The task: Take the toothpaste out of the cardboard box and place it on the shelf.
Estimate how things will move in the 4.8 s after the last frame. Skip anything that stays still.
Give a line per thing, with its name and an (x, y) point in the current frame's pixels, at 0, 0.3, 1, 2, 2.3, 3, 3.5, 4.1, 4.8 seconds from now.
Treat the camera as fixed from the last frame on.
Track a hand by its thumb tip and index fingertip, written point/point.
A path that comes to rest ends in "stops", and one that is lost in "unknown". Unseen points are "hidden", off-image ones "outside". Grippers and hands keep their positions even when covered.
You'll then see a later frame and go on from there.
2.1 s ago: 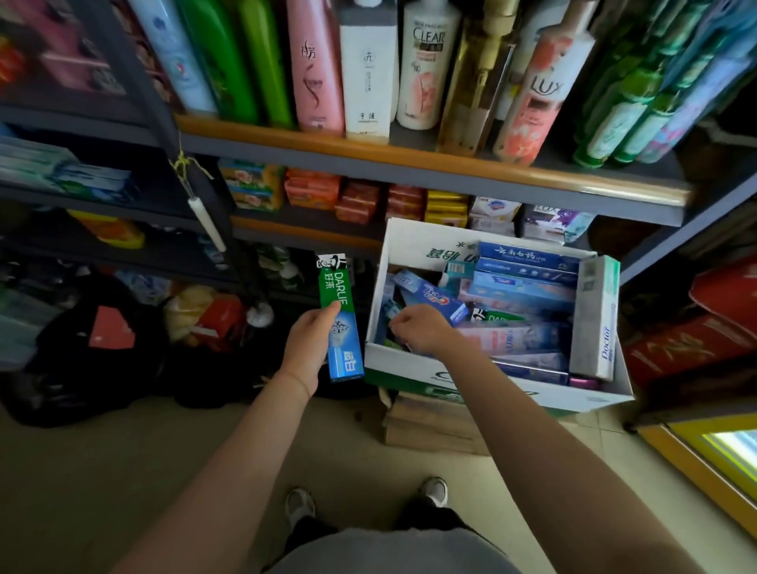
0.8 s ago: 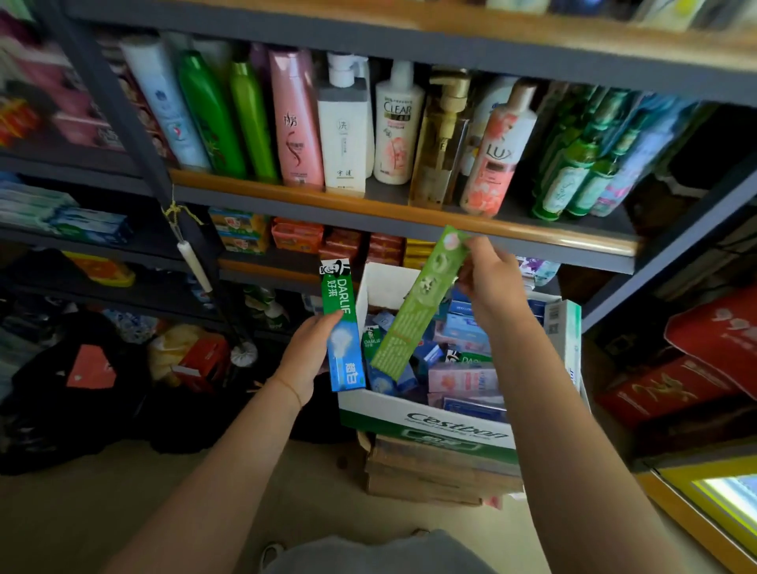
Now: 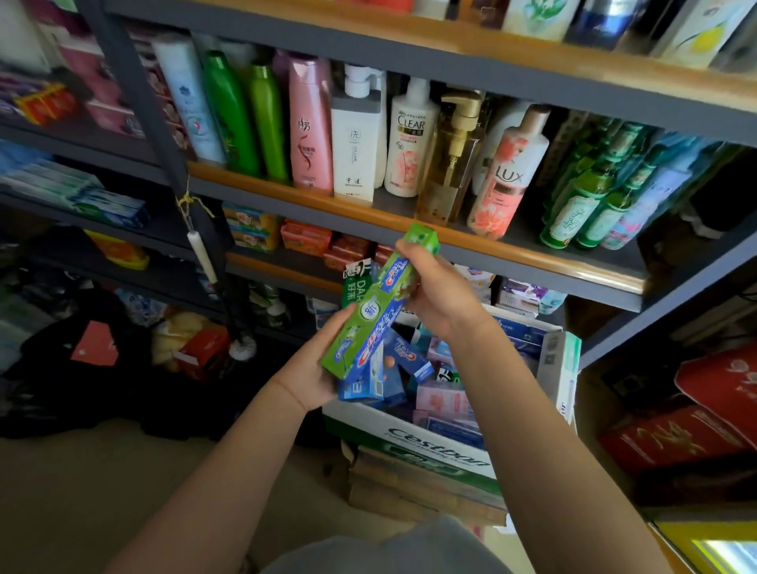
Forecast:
green and blue Darlie toothpaste box: (357, 290) (257, 312) outside outside outside outside (13, 197) (110, 197) (159, 208)
green and blue Crest toothpaste box: (380, 302) (330, 305) (12, 258) outside outside (11, 81) stops
left hand: (355, 310)/(382, 315) (263, 305)/(273, 300) outside/(13, 257) outside outside outside (1, 191)/(14, 195) (92, 228)/(100, 199) (110, 233)/(115, 198)
right hand: (393, 244)/(396, 257) (330, 219)/(324, 255) outside outside outside outside (4, 201)/(40, 199) (113, 208)/(136, 208) (167, 230)/(185, 217)

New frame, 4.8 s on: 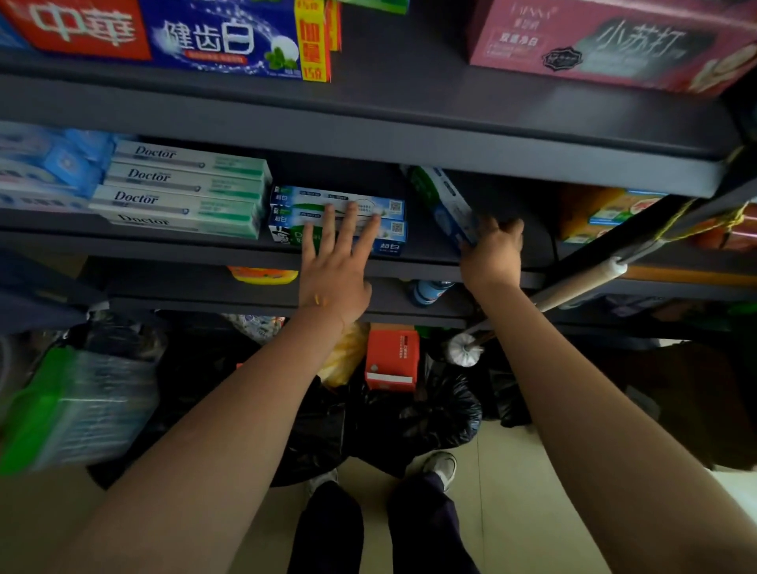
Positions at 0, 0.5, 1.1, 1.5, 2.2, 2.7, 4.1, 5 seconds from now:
green and blue Darlie toothpaste box: (446, 208) (392, 196) (337, 186) (337, 186) hidden hidden hidden hidden
left hand: (368, 272)/(372, 207) (365, 271)/(372, 213) (363, 275)/(368, 217) (449, 282)/(441, 279) outside outside outside outside
right hand: (469, 245)/(485, 214) (456, 229)/(451, 189) (397, 202)/(406, 171) (510, 273)/(486, 269) outside outside outside outside

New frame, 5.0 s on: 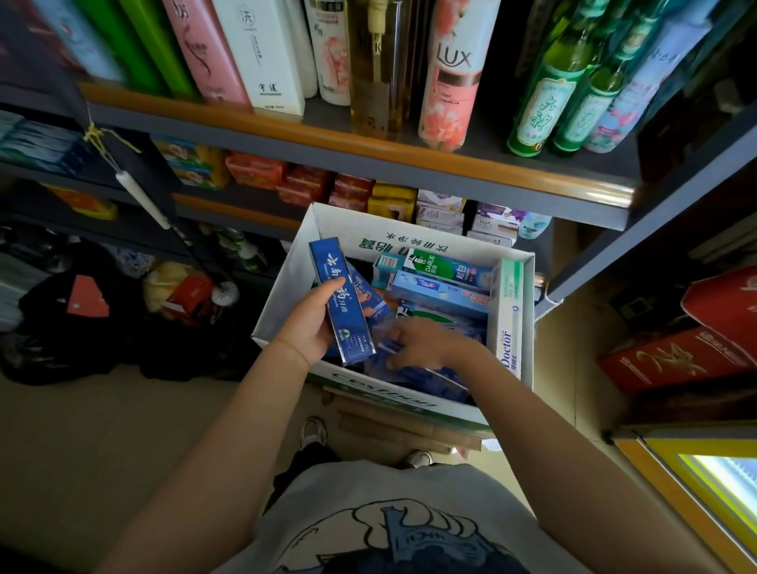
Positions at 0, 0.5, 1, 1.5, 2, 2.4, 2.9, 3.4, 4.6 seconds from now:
dark blue Yunnan Baiyao toothpaste box: (342, 299) (357, 295) (370, 275) (306, 260) (303, 262) (318, 265) (287, 254) (302, 251) (151, 275)
dark blue Yunnan Baiyao toothpaste box: (435, 379) (425, 294) (370, 327) (285, 278) (283, 285) (296, 292) (272, 310) (284, 305) (152, 333)
blue Crest toothpaste box: (369, 296) (369, 296) (369, 296) (369, 296) (369, 296) (369, 296) (369, 296) (342, 279) (224, 279)
left hand: (345, 281)/(354, 284) (358, 274)/(368, 278) (374, 262)/(387, 263) (311, 250)/(297, 244) (307, 250)/(289, 235) (326, 259)/(314, 239) (291, 243)/(284, 225) (305, 239)/(290, 218) (140, 247)/(176, 248)
right hand: (387, 364)/(399, 351) (424, 253)/(402, 270) (383, 254)/(369, 250) (364, 295)/(373, 296) (360, 293)/(390, 290) (384, 309)/(392, 276) (351, 322)/(342, 299) (339, 266)/(352, 255) (184, 227)/(188, 238)

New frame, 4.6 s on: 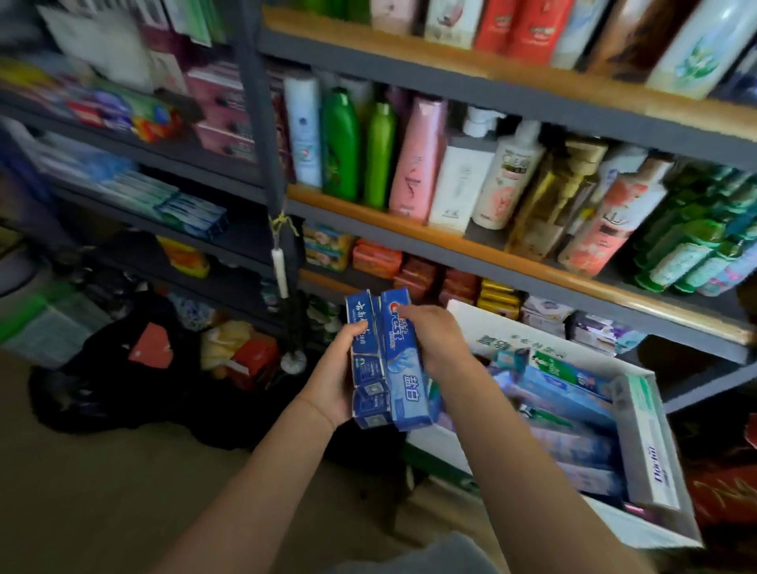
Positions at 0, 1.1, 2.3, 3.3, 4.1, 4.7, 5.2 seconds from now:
green and blue Crest toothpaste box: (132, 107) (132, 107) (132, 107) (117, 88) stops
dark blue Yunnan Baiyao toothpaste box: (365, 349) (95, 208) (19, 119) (36, 122) (35, 120) (48, 159) (53, 181)
dark blue Yunnan Baiyao toothpaste box: (371, 402) (104, 226) outside (7, 133) (9, 125) (7, 98) (21, 136)
blue Crest toothpaste box: (403, 359) (168, 187) (92, 92) (112, 104) (116, 99) stops
left hand: (371, 326)/(396, 330) (98, 196)/(108, 205) (30, 113)/(36, 124) (43, 114)/(51, 125) (35, 108)/(67, 125) (47, 144)/(68, 156) (61, 166)/(86, 176)
right hand: (391, 312)/(390, 321) (159, 182)/(169, 174) (79, 99)/(100, 97) (105, 106)/(115, 82) (53, 68)/(62, 74) (44, 119)/(57, 140) (33, 173)/(63, 179)

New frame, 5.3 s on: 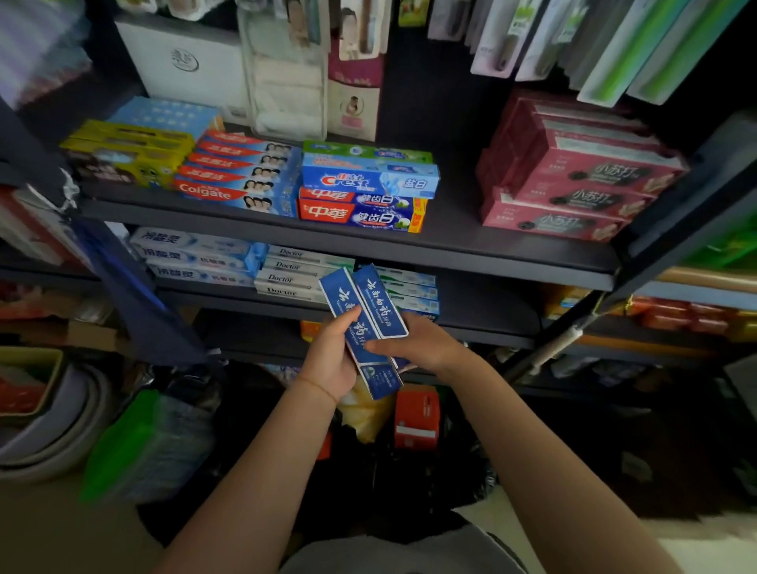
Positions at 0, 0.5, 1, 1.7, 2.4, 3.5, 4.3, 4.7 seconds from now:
dark blue Yunnan Baiyao toothpaste box: (360, 335) (432, 333) (477, 312) stops
dark blue Yunnan Baiyao toothpaste box: (380, 302) (447, 315) (482, 298) (472, 305) (476, 238) (487, 234) stops
left hand: (362, 310)/(374, 309) (431, 314)/(444, 314) (444, 337)/(432, 301) (440, 330)/(428, 294) (439, 236)/(426, 192) (665, 372)/(666, 388) outside outside
right hand: (365, 346)/(367, 332) (442, 342)/(442, 334) (502, 318)/(503, 305) (489, 321)/(492, 304) (504, 238)/(489, 215) (680, 387)/(674, 402) outside outside

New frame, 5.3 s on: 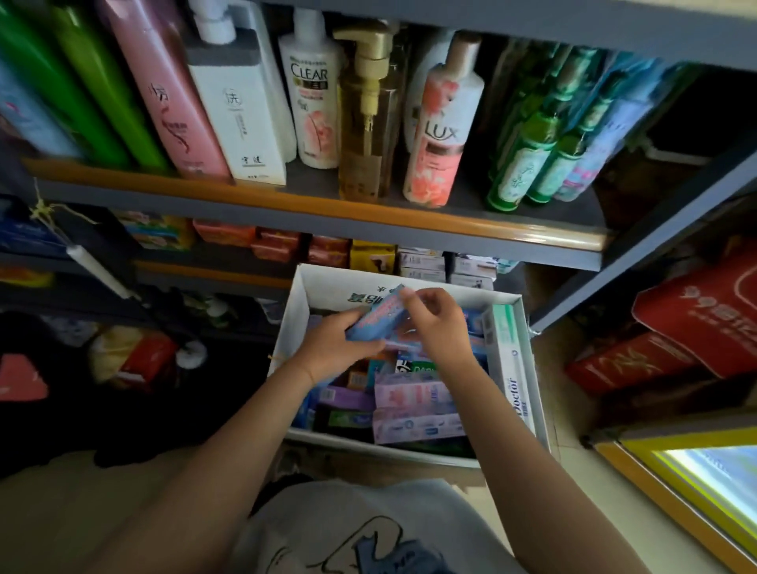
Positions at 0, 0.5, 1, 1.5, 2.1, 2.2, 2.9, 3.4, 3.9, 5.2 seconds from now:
blue Crest toothpaste box: (382, 315) (357, 340) (329, 338) (262, 340) outside outside outside outside outside outside
blue Crest toothpaste box: (473, 346) (415, 342) (414, 312) (387, 330) outside outside outside outside outside outside
left hand: (385, 341)/(381, 318) (346, 308)/(376, 324) (322, 300)/(344, 309) (266, 314)/(284, 320) outside outside outside outside outside outside
right hand: (402, 287)/(408, 299) (439, 352)/(435, 326) (416, 290)/(384, 304) (376, 320)/(356, 314) outside outside outside outside outside outside

